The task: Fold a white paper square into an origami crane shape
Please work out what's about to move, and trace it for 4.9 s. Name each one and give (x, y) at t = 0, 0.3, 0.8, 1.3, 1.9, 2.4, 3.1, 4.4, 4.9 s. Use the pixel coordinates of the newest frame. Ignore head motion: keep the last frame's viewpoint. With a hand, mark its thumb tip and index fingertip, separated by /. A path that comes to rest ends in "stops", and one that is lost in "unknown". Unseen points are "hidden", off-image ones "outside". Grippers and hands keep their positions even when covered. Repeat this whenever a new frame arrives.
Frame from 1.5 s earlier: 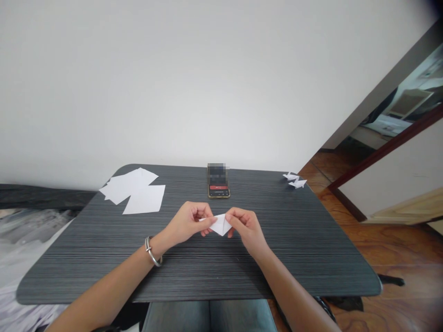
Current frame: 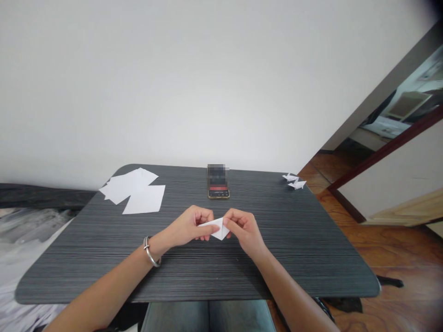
folded white origami paper: (219, 228) (219, 227) (219, 229) (218, 226) (219, 227) (219, 226) (218, 228) (219, 217) (220, 218)
left hand: (222, 228)/(209, 233) (221, 226)/(208, 231) (222, 229)/(209, 233) (221, 224)/(212, 229) (219, 221)/(216, 226) (210, 225)/(219, 220) (219, 224)/(215, 230) (219, 225)/(211, 231) (222, 227)/(221, 233)

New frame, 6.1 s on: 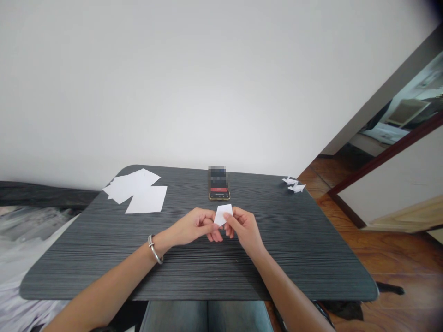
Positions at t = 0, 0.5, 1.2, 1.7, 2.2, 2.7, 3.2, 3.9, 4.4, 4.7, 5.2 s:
left hand: (224, 228)/(224, 231) (222, 220)/(224, 229) (223, 227)/(225, 227) (221, 217)/(216, 228) (219, 213)/(217, 224) (220, 218)/(222, 203) (217, 212)/(223, 216) (218, 220)/(222, 218) (216, 218)/(219, 213) (216, 217)/(218, 211) (213, 211)/(217, 207)
right hand: (223, 214)/(224, 223) (229, 209)/(229, 221) (230, 209)/(229, 220) (225, 211)/(225, 223) (227, 215)/(229, 198) (225, 217)/(224, 215) (224, 216)/(224, 218) (226, 213)/(224, 217) (222, 215)/(220, 214) (220, 217)/(224, 217) (224, 215)/(223, 213)

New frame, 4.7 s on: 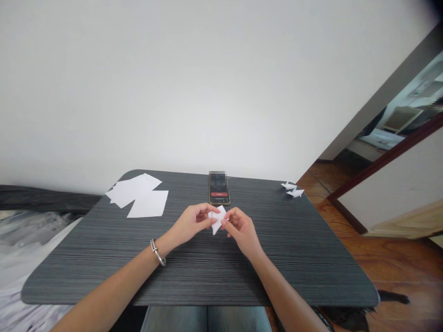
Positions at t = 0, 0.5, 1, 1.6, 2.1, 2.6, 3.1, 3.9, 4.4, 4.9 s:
left hand: (218, 221)/(220, 215) (215, 215)/(219, 210) (219, 223)/(221, 214) (215, 213)/(221, 212) (215, 213)/(222, 212) (216, 214)/(222, 212) (214, 212)/(221, 212) (213, 208)/(222, 215) (217, 222)/(220, 205) (210, 219)/(219, 210)
right hand: (222, 220)/(225, 221) (226, 219)/(225, 216) (223, 219)/(223, 219) (226, 220)/(223, 209) (226, 219)/(222, 210) (226, 219)/(222, 211) (224, 223)/(221, 213) (223, 223)/(222, 221) (224, 219)/(225, 220) (219, 227)/(220, 214)

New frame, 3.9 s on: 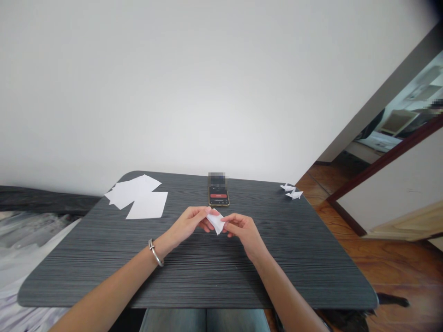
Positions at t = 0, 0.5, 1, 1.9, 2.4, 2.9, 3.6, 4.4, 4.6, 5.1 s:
folded white origami paper: (216, 222) (217, 218) (213, 222) (216, 227) (215, 227) (215, 224) (212, 217) (214, 217) (215, 216) (222, 211)
left hand: (213, 209)/(221, 216) (217, 224)/(219, 206) (210, 220)/(218, 211) (215, 223)/(218, 219) (211, 222)/(219, 219) (212, 219)/(218, 215) (213, 215)/(215, 208) (217, 217)/(219, 209) (217, 217)/(218, 208) (210, 206)/(214, 207)
right hand: (223, 224)/(221, 222) (223, 220)/(225, 221) (218, 228)/(220, 216) (221, 224)/(219, 221) (221, 226)/(218, 222) (221, 223)/(217, 217) (213, 224)/(212, 215) (214, 223)/(216, 224) (215, 222)/(218, 226) (227, 218)/(228, 221)

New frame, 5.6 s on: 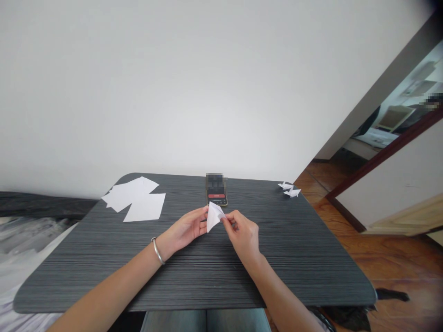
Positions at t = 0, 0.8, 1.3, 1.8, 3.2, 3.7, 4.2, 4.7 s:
folded white origami paper: (215, 216) (211, 215) (213, 212) (214, 211) (209, 221) (207, 220) (207, 222) (207, 230)
left hand: (208, 210)/(214, 211) (214, 217)/(215, 201) (214, 218)/(216, 199) (210, 218)/(214, 198) (208, 217)/(211, 213) (211, 214)/(213, 210) (211, 219)/(216, 211) (214, 227)/(222, 218)
right hand: (225, 218)/(225, 223) (224, 219)/(222, 224) (224, 220)/(222, 221) (222, 222)/(220, 221) (214, 228)/(214, 229) (212, 228)/(211, 228) (220, 221)/(214, 218) (214, 228)/(209, 225)

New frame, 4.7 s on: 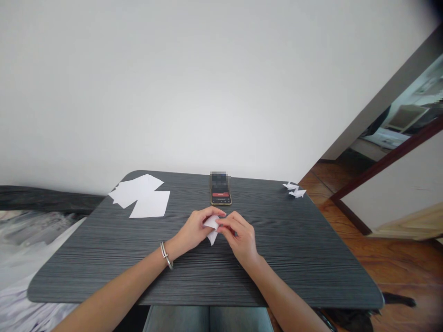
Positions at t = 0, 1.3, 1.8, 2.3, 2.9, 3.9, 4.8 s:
folded white origami paper: (212, 228) (215, 239) (211, 236) (211, 237) (213, 239) (220, 213) (218, 215)
left hand: (218, 225)/(226, 216) (227, 232)/(225, 240) (224, 229)/(220, 238) (224, 235)/(222, 241) (226, 238)/(223, 247) (217, 210)/(220, 200) (222, 225)/(226, 200)
right hand: (218, 226)/(214, 223) (218, 227)/(215, 229) (220, 224)/(219, 228) (224, 222)/(220, 227) (221, 224)/(223, 233) (230, 215)/(233, 218) (231, 219)/(224, 214)

